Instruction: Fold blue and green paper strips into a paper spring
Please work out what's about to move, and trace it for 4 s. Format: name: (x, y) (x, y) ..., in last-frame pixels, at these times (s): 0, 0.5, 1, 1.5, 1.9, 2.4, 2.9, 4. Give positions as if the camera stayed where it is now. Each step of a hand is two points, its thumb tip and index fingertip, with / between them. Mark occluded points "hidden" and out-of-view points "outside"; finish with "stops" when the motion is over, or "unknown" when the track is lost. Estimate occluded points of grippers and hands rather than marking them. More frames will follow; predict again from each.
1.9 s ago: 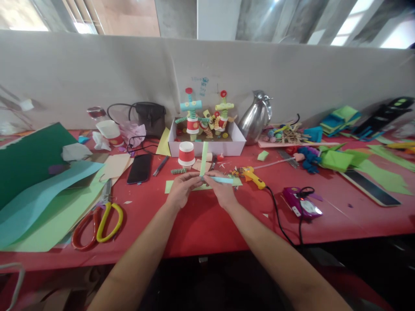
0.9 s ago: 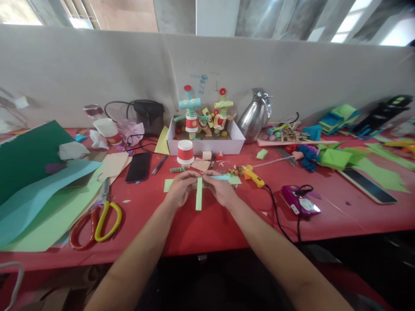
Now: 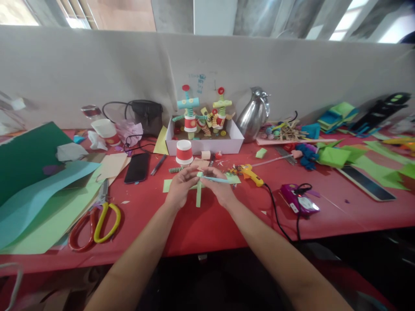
left hand: (201, 179)/(199, 167) (202, 178)/(201, 174) (198, 172)/(196, 174) (201, 176)/(199, 174) (199, 177)/(196, 173) (199, 178)/(198, 172) (199, 178)/(199, 172) (200, 179)/(199, 176)

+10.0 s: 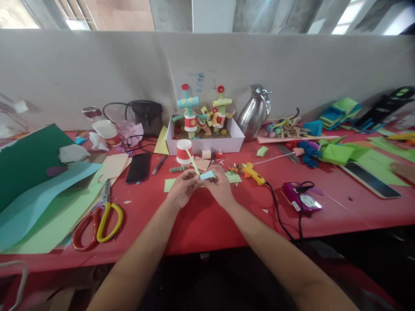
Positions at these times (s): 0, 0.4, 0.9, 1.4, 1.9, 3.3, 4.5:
right hand: (199, 179)/(204, 176) (197, 181)/(200, 179) (197, 181)/(200, 182) (201, 180)/(200, 178) (199, 181)/(199, 180) (198, 185)/(198, 187) (195, 186)/(196, 184)

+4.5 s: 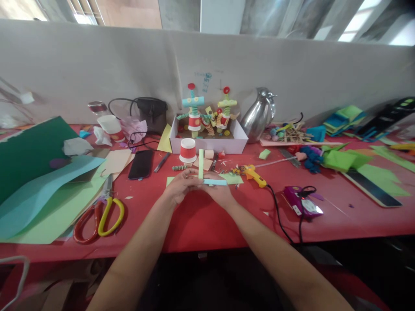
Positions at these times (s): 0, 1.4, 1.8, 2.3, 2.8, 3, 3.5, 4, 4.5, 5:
right hand: (198, 185)/(199, 183) (204, 178)/(202, 176) (204, 180)/(201, 177) (205, 178)/(202, 176) (202, 180)/(202, 175) (203, 182)/(204, 178) (203, 177)/(202, 172) (205, 176)/(205, 175) stops

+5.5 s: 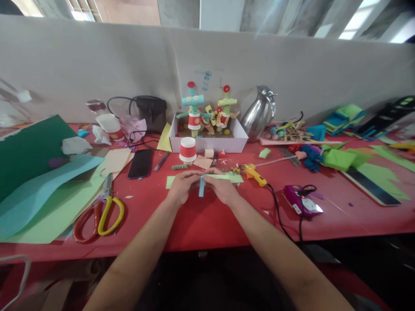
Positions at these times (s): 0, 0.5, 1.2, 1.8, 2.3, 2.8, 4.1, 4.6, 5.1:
interfolded blue and green paper strips: (203, 179) (204, 176) (199, 168) (204, 169) (203, 170) (201, 174) (201, 177) stops
left hand: (203, 175)/(203, 174) (204, 174)/(203, 171) (200, 172)/(197, 169) (203, 175)/(201, 168) (202, 174)/(200, 170) (202, 178)/(200, 176) (201, 180)/(194, 177) stops
right hand: (204, 178)/(207, 175) (203, 178)/(205, 173) (208, 173)/(207, 165) (205, 174)/(203, 168) (204, 174)/(203, 171) (202, 177)/(202, 177) (203, 185)/(201, 189) stops

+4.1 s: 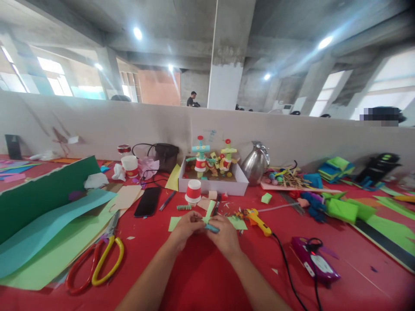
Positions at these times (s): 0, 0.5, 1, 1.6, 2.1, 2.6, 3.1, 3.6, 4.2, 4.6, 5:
interfolded blue and green paper strips: (207, 220) (208, 221) (207, 221) (207, 221) (207, 217) (207, 216) (206, 217) (207, 219) (206, 226) stops
right hand: (209, 229)/(207, 233) (207, 228)/(205, 233) (207, 228)/(206, 233) (204, 227)/(204, 229) (207, 221)/(203, 224) (208, 222)/(207, 221) stops

